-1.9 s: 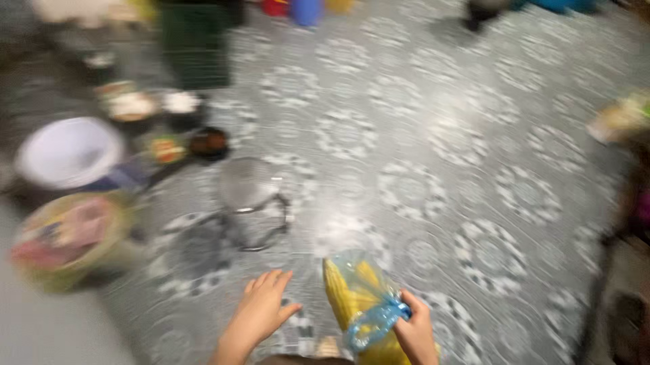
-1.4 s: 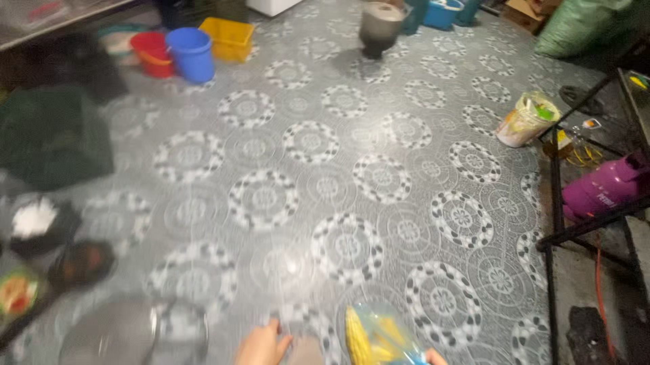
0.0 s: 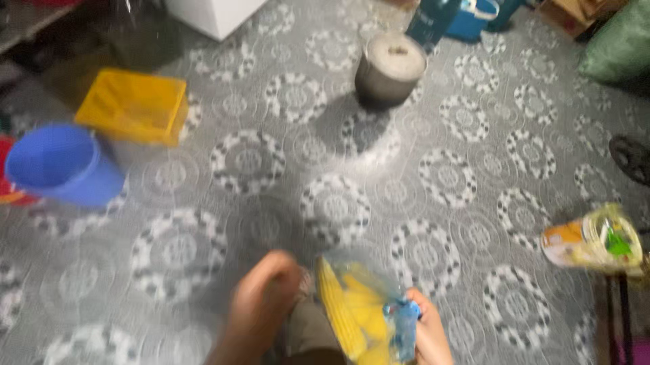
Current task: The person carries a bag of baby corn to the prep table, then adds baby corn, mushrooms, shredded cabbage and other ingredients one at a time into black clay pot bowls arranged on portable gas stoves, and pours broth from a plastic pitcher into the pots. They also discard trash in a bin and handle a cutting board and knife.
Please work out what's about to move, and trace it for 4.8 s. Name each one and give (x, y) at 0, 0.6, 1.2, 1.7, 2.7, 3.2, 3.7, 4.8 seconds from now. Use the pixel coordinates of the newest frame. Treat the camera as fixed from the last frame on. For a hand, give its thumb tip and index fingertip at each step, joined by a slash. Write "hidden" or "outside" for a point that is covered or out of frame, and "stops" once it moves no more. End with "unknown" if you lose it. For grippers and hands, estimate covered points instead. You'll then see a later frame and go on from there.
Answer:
blue plastic bag of corn cobs: (361, 309) (317, 66) outside outside outside outside outside hidden
left hand: (264, 256)/(279, 283) (308, 40)/(310, 50) outside outside outside unknown
right hand: (396, 312)/(402, 313) (335, 70)/(344, 66) outside outside outside outside outside outside

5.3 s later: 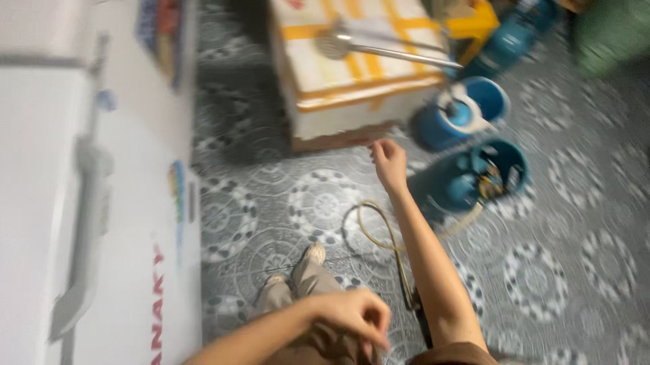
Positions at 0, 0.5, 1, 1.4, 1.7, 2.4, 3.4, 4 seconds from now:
left hand: (380, 341)/(372, 335) (377, 313)/(381, 244) outside/(384, 351) outside outside outside outside outside
right hand: (372, 140)/(367, 146) (451, 258)/(443, 264) outside outside outside outside outside outside

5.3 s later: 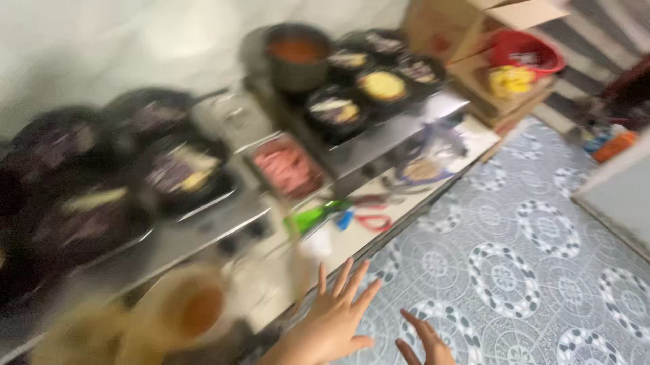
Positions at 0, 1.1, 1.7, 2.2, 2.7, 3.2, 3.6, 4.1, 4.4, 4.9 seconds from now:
blue and clear bag of fish balls: (429, 158) (421, 170) (406, 178) (400, 182) (409, 183) (413, 182) (429, 155) (417, 166) stops
handful of beige fish balls: hidden hidden hidden hidden hidden hidden (432, 139) (415, 132) (379, 188) (287, 215)
left hand: (367, 348)/(373, 284) (407, 172)/(408, 168) (405, 186)/(405, 185) (407, 184)/(403, 182) (410, 181)/(406, 179) (411, 176)/(407, 173) (426, 150)/(415, 147) (389, 178)/(389, 178) (360, 243)/(359, 239) (286, 321)/(286, 310)
right hand: (400, 342)/(403, 308) (412, 171)/(405, 171) (397, 190)/(381, 185) (388, 193)/(373, 184) (392, 189)/(381, 189) (394, 188)/(389, 190) (410, 145)/(403, 152) (399, 137)/(387, 144) (363, 191)/(350, 195) (277, 205)/(270, 209)

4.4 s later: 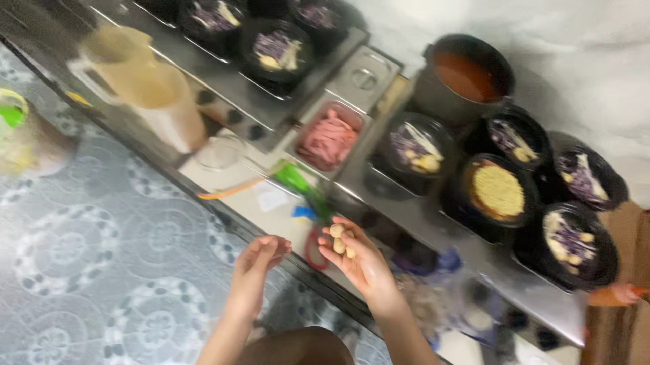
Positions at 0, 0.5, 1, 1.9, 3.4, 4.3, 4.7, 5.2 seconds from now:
blue and clear bag of fish balls: (432, 299) (432, 299) (432, 299) (432, 299) (401, 328) (406, 317) (408, 295) (408, 295)
handful of beige fish balls: (342, 241) (271, 155) (296, 68) (279, 63) stops
handful of beige fish balls: hidden hidden hidden hidden hidden (421, 311) (451, 310) (330, 263)
left hand: (272, 242)/(283, 244) (171, 189)/(186, 190) (207, 110)/(218, 113) (212, 180)/(234, 177) (383, 301)/(385, 301) (377, 309)/(380, 306) (361, 329)/(369, 328) (252, 287)/(264, 278)
right hand: (345, 233)/(336, 221) (295, 153)/(289, 150) (319, 66)/(314, 69) (280, 235)/(299, 228) (391, 318)/(388, 311) (410, 319)/(406, 307) (464, 300)/(447, 283) (342, 250)/(328, 237)

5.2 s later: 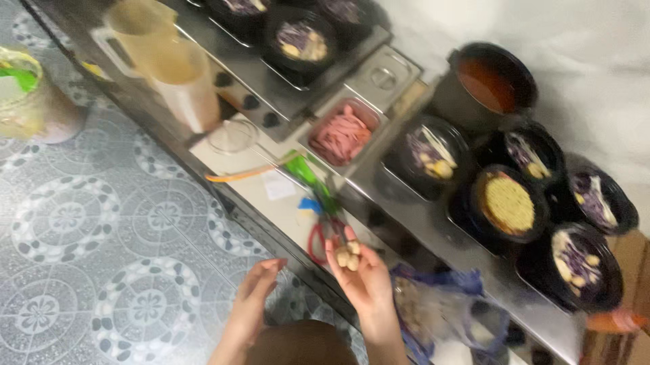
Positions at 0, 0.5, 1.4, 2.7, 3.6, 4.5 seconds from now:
blue and clear bag of fish balls: (445, 309) (445, 309) (445, 309) (445, 309) (427, 344) (407, 326)
handful of beige fish balls: (348, 255) (261, 129) (247, 23) hidden hidden hidden
left hand: (272, 271)/(282, 264) (215, 188)/(190, 153) (181, 60)/(174, 32) (232, 305)/(269, 274) (360, 348)/(382, 322) (380, 337)/(375, 306)
right hand: (362, 244)/(349, 230) (297, 143)/(290, 139) (282, 51)/(279, 51) (276, 352)/(282, 333) (445, 357)/(441, 345) (387, 323)/(384, 304)

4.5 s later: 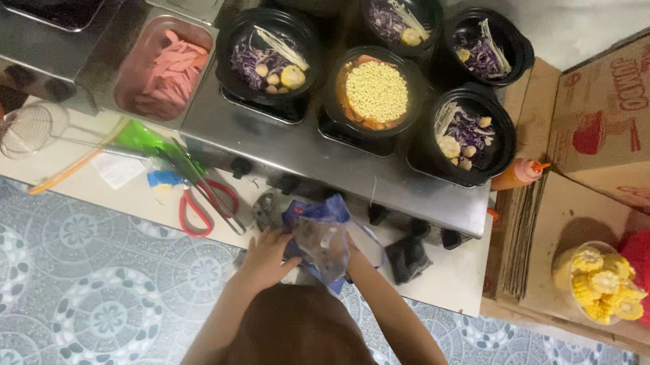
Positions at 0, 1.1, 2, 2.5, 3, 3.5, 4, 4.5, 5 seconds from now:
blue and clear bag of fish balls: (321, 241) (343, 249) stops
handful of beige fish balls: hidden (197, 239) outside outside outside outside hidden hidden hidden
left hand: (297, 262)/(289, 235) (175, 269)/(172, 235) outside outside outside outside outside outside/(24, 361) (190, 326)/(223, 296)
right hand: (302, 246)/(298, 229) (243, 208)/(226, 192) outside outside outside outside outside outside outside/(313, 356)

